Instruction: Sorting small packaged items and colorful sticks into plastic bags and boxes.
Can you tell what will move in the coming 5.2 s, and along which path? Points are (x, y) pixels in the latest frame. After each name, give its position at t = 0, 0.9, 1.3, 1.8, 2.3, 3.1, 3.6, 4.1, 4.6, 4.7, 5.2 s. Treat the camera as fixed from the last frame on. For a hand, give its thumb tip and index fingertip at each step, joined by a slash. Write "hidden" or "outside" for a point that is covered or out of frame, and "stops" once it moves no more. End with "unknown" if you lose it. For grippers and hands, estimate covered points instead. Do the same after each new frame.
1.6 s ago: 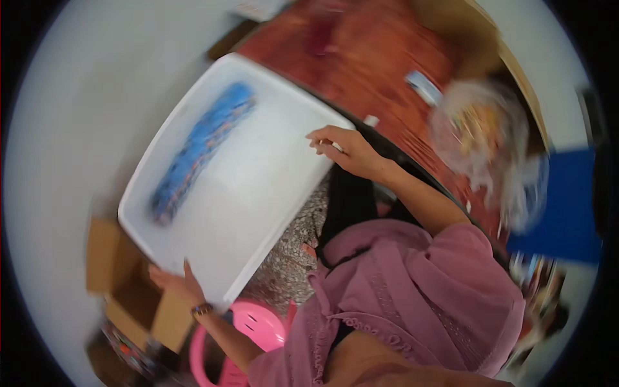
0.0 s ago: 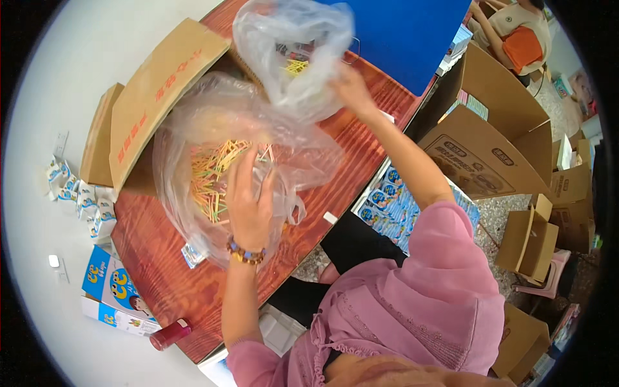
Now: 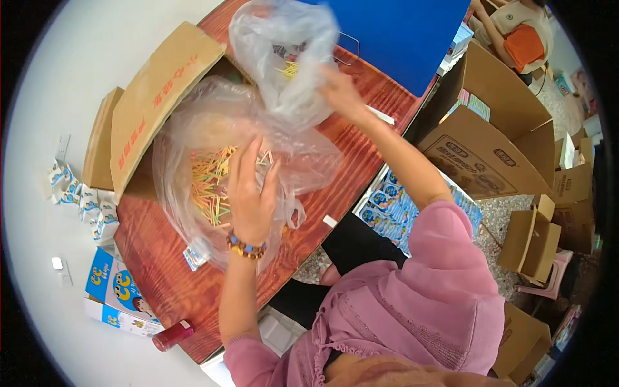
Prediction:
stack of blue and white packets: hidden (288, 25) (283, 27) (278, 22) (276, 20) (363, 27) (279, 131) (241, 209) (273, 252) (277, 260) (271, 249)
small plastic bag with yellow sticks: (285, 60) (287, 64) (288, 55) (281, 69) (278, 64) (284, 71) (314, 76) stops
left hand: (267, 169)/(255, 142) (265, 88)/(266, 76) (253, 97)/(254, 82) (235, 109)/(232, 93) (246, 112)/(237, 84) (329, 88)/(305, 56) (280, 142)/(270, 131) (238, 218)/(226, 215) (237, 257)/(251, 247) (235, 261)/(256, 252) (258, 259)/(259, 254)
right hand: (317, 89)/(314, 74) (304, 35)/(302, 32) (291, 33)/(278, 23) (287, 34)/(278, 24) (282, 33)/(282, 20) (385, 34)/(374, 30) (304, 119)/(293, 108) (254, 200)/(253, 181) (271, 245)/(274, 226) (272, 257)/(276, 243) (264, 224)/(275, 215)

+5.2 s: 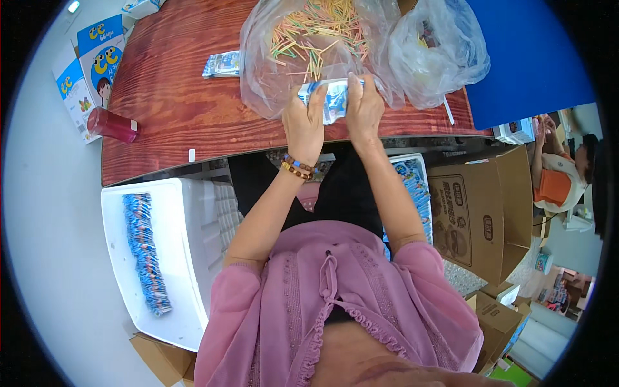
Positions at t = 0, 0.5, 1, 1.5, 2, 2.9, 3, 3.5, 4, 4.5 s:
stack of blue and white packets: (329, 100) (314, 93) (293, 98) (300, 116) (338, 135) (402, 153) (437, 156) (370, 147) (391, 156) (374, 157)
left hand: (326, 89)/(316, 94) (310, 93)/(300, 88) (273, 93)/(280, 93) (286, 107)/(278, 104) (304, 112)/(317, 105) (343, 126)/(330, 101) (336, 130)/(326, 110) (368, 138)/(366, 129) (363, 160)/(357, 120) (368, 173)/(360, 150)
right hand: (346, 78)/(351, 85) (320, 77)/(329, 78) (336, 77)/(322, 89) (326, 108)/(322, 103) (359, 140)/(359, 131) (418, 158)/(416, 151) (438, 161)/(434, 147) (374, 168)/(383, 148) (396, 179)/(396, 164) (366, 176)/(367, 163)

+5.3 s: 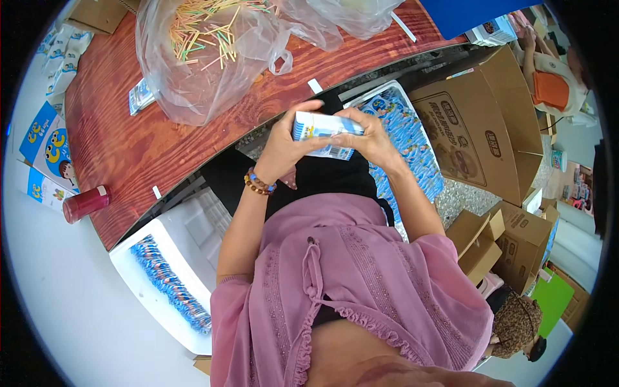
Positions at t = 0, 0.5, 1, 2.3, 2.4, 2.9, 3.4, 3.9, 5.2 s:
stack of blue and white packets: (327, 134) (372, 99) (405, 76) (510, 172) (428, 92) (307, 119) (209, 141) (191, 142) (212, 196)
left hand: (324, 137)/(312, 105) (296, 122)/(297, 108) (289, 120)/(289, 109) (249, 106)/(281, 84) (257, 109)/(274, 93) (289, 115)/(265, 94) (213, 137)/(204, 139) (188, 188)/(184, 190) (190, 200)/(192, 204)
right hand: (334, 139)/(334, 123) (399, 110)/(395, 95) (407, 101)/(397, 88) (455, 148)/(445, 122) (414, 109)/(401, 93) (325, 121)/(325, 110) (240, 141)/(245, 132) (221, 137)/(229, 126) (227, 195)/(229, 180)

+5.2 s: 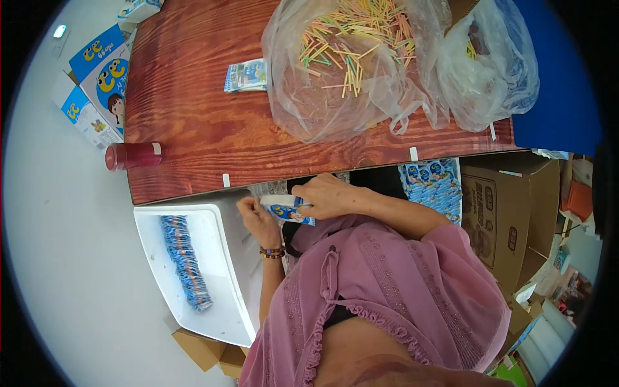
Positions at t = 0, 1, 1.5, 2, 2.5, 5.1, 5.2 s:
stack of blue and white packets: (288, 209) (279, 149) (262, 149) (254, 138) (292, 94) stops
large plastic bag of colorful sticks: (348, 53) (348, 53) (348, 53) (348, 53) (348, 53) (364, 57) (365, 56)
left hand: (256, 200)/(257, 203) (269, 153)/(263, 141) (255, 150)/(247, 139) (247, 146)/(228, 141) (286, 88)/(251, 61) (362, 14)/(370, 11) (361, 16)/(368, 12)
right hand: (303, 214)/(306, 199) (292, 145)/(285, 126) (280, 146)/(282, 129) (270, 127)/(275, 123) outside outside outside

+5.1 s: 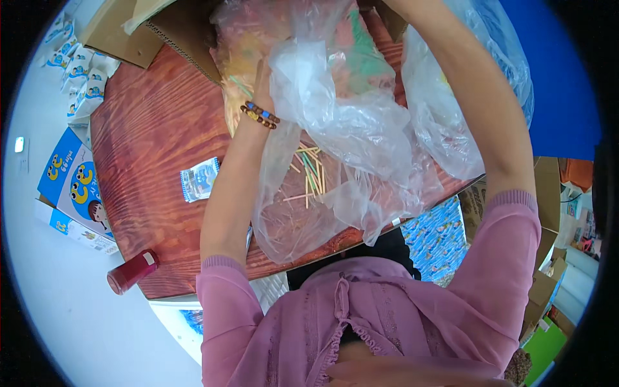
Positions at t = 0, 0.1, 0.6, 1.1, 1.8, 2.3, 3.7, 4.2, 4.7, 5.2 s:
large plastic bag of colorful sticks: (314, 121) (315, 120) (310, 118) (316, 111) (317, 107) (335, 104) (319, 119) (320, 135) (325, 133) (335, 119)
cardboard box with red lettering: (261, 15) (266, 7) outside outside outside outside hidden hidden outside outside
left hand: (298, 62)/(307, 52) (297, 66)/(305, 55) (308, 99)/(312, 87) (324, 115)/(324, 103) (321, 115)/(325, 109) (341, 120)/(349, 110) (315, 91)/(318, 85) (293, 88)/(288, 71) (243, 70)/(234, 60) (244, 26)/(256, 16)

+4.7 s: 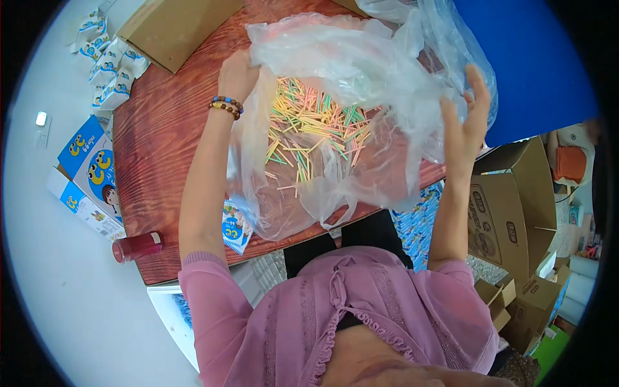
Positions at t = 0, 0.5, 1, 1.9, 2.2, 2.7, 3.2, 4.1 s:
large plastic bag of colorful sticks: (319, 121) (327, 109) (320, 112) (324, 112) (327, 111) (323, 110) (324, 118) (334, 103)
left hand: (257, 71)/(250, 65) (259, 36)/(268, 30) (262, 40)/(267, 33) (250, 61)/(253, 61) (258, 59)/(261, 59) (237, 84)/(223, 64) (279, 158)/(258, 159) (256, 59)/(257, 55)
right hand: (450, 96)/(466, 70) (359, 53)/(357, 38) (356, 28)/(353, 15) (355, 37)/(351, 23) (350, 33)/(345, 21) (356, 96)/(346, 75) (364, 194)/(364, 178) (379, 117)/(372, 109)

